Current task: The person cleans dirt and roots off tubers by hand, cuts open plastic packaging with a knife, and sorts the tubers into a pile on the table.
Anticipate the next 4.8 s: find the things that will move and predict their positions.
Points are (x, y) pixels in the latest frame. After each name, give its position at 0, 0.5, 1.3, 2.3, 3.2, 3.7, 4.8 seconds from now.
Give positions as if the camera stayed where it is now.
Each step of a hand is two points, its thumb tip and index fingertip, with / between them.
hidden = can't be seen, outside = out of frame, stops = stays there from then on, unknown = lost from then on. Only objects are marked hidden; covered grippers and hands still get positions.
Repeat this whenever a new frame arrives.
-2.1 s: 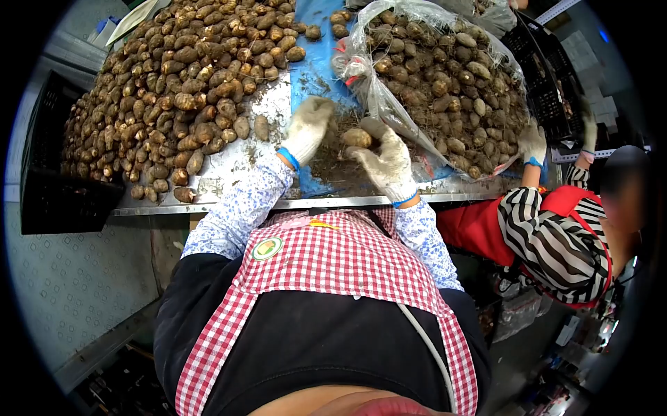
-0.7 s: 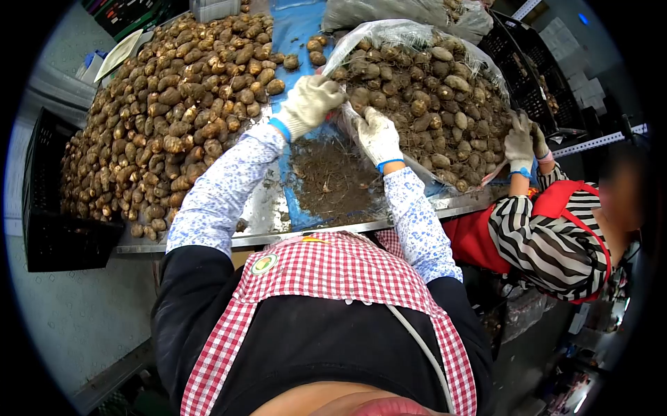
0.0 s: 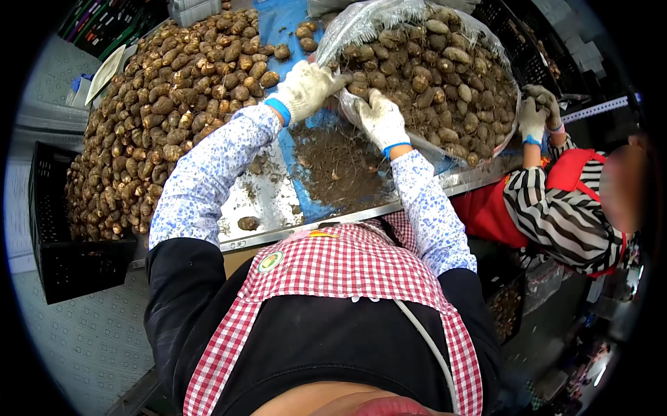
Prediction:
clear plastic sack of tubers: (422, 83) (426, 128) (405, 113) (423, 121) (429, 98) (420, 77) (423, 72)
knife with pale handle: hidden hidden hidden hidden (401, 243) (346, 128) (339, 116)
left hand: (325, 92)/(348, 74) (320, 89)/(342, 78) (339, 99)/(339, 86) (329, 91)/(343, 84) (323, 84)/(331, 77) (320, 90)/(324, 84) (312, 86)/(323, 80)
right hand: (360, 101)/(368, 98) (407, 124)/(423, 106) (392, 219)/(390, 217) (339, 192)/(342, 190) (402, 254)/(396, 237) (351, 131)/(338, 139) (347, 114)/(331, 125)

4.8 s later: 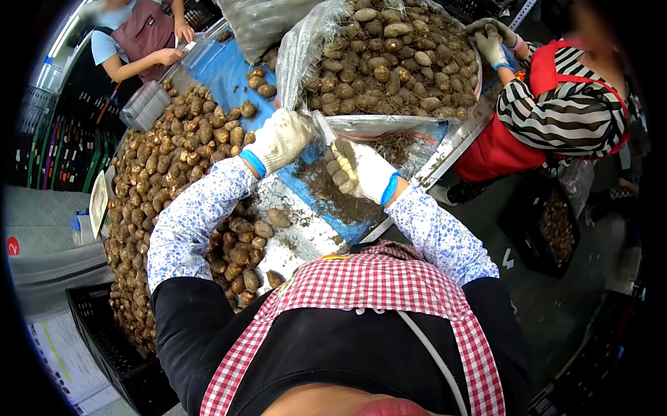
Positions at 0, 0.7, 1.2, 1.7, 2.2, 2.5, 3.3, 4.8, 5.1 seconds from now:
clear plastic sack of tubers: (380, 68) (380, 73) (382, 75) (365, 84) (369, 93) (370, 94) (368, 101) (371, 110) (364, 119)
knife with pale handle: (332, 144) (333, 142) (326, 160) (306, 179) (315, 186) (310, 186) (334, 194) (328, 200) (315, 207)
left hand: (294, 129)/(300, 119) (302, 134)/(306, 127) (299, 133)/(306, 127) (238, 153)/(244, 138) (288, 187)/(284, 171) (298, 186)/(295, 179) (285, 199)/(278, 189) (308, 201)/(304, 205) (278, 202)/(272, 205)
right hand: (338, 139)/(330, 156) (334, 137)/(332, 154) (332, 153)/(323, 179) (312, 189)/(316, 192) (320, 187)/(323, 201) (312, 182)/(313, 193) (347, 216)/(351, 214) (337, 214)/(346, 219) (325, 225)/(327, 223)

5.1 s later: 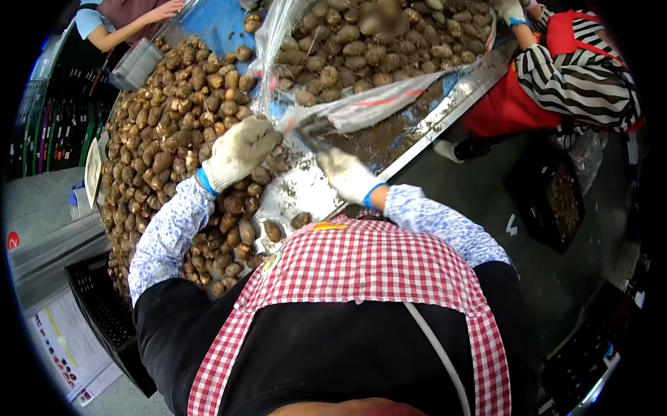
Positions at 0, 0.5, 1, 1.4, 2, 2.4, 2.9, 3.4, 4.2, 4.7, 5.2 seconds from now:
clear plastic sack of tubers: (370, 57) (368, 56) (350, 52) (357, 50) (373, 57) stops
knife with pale handle: (316, 149) (324, 138) (311, 162) (329, 108) (362, 120) (395, 142) (412, 167) (443, 192) hidden hidden hidden
left hand: (273, 139)/(266, 143) (264, 135)/(258, 137) (173, 77)/(175, 72) (177, 49)/(177, 45) (289, 150)/(273, 116) (315, 165)/(315, 149) (320, 170)/(314, 146) (324, 188)/(311, 177) (332, 188)/(329, 177) (331, 187)/(329, 174) (316, 193)/(300, 176)
right hand: (327, 168)/(329, 166) (329, 150)/(339, 156) (320, 172)/(328, 173) (337, 131)/(345, 135) (369, 133)/(374, 144) (406, 156)/(406, 167) (423, 181)/(421, 190) (447, 199)/(449, 203) (344, 185)/(342, 176) (349, 167)/(350, 169) (402, 193)/(397, 202)

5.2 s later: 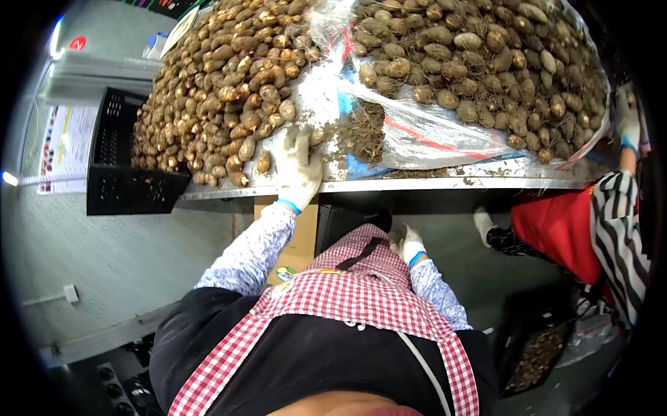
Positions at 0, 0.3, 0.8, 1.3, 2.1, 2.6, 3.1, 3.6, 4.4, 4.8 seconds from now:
elongated reddish-brown taro tuber: (316, 137) (307, 128) (309, 105) (293, 82) (310, 91) (338, 91) (318, 111) (346, 111) (328, 100) (354, 109)
left hand: (310, 153)/(306, 129) (299, 129)/(299, 121) (279, 114)/(298, 97) (262, 85)/(286, 77) (281, 95)/(303, 82) (324, 103)/(321, 80) (293, 120)/(325, 104) (339, 124)/(351, 108) (307, 91)/(320, 88) (340, 102)/(357, 107)
right hand: (405, 222)/(395, 225) (417, 225)/(409, 226) (320, 115)/(334, 103) (324, 98)/(335, 96) (329, 94)/(344, 85) (381, 108)/(388, 99) (379, 99)/(379, 94) (354, 123)/(369, 119) (370, 120)/(382, 110) (345, 135)/(369, 123)

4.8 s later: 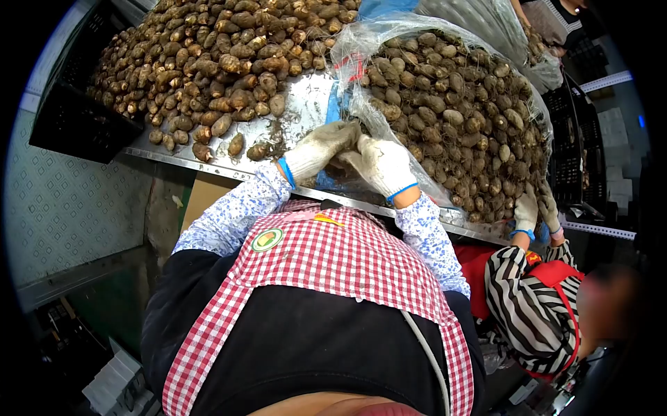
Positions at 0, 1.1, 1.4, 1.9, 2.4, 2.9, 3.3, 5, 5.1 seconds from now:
small brown taro tuber: hidden hidden hidden hidden hidden hidden hidden (434, 139) (416, 131)
left hand: (352, 130)/(360, 138) (210, 28)/(223, 27) (261, 144)/(261, 124) (227, 133)/(220, 120) (240, 140)/(232, 120) (277, 151)/(274, 133) (276, 137)/(276, 124) (350, 132)/(366, 120) (361, 109)/(374, 100)
right hand: (345, 157)/(366, 154) (376, 145)/(381, 133) (313, 148)/(314, 134) (260, 148)/(268, 136) (301, 152)/(304, 141) (304, 178)/(294, 153) (295, 156)/(297, 147) (428, 146)/(432, 145) (406, 140)/(415, 135)

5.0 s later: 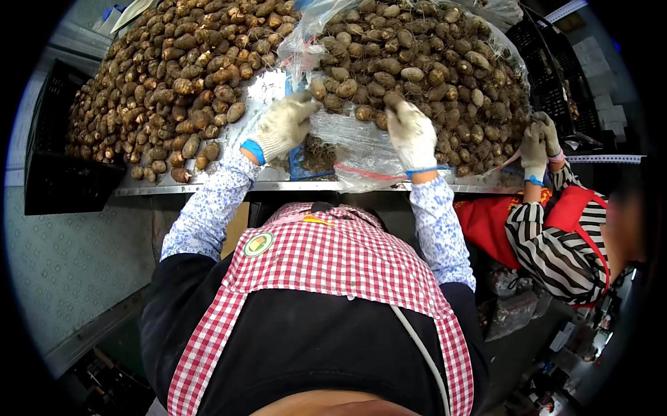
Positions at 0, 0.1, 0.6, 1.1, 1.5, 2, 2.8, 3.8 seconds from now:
small brown taro tuber: (393, 100) (374, 98) (354, 113) (352, 112) (358, 113) (374, 114) hidden hidden
round hairy taro tuber: hidden hidden hidden hidden hidden hidden (378, 122) (358, 110)
left hand: (305, 117)/(319, 100) (306, 92)/(318, 79) (347, 108)/(359, 118) (343, 105)/(359, 110) (344, 110)/(360, 111) (334, 98)/(339, 95) (352, 116)/(354, 106) (340, 99)/(361, 106)
right hand: (388, 109)/(392, 107) (365, 109)/(373, 102) (356, 121)/(366, 105) (378, 123)/(386, 121) (355, 123)/(357, 123) (382, 117)/(384, 110) (386, 126)/(381, 124) (392, 112)/(397, 112)

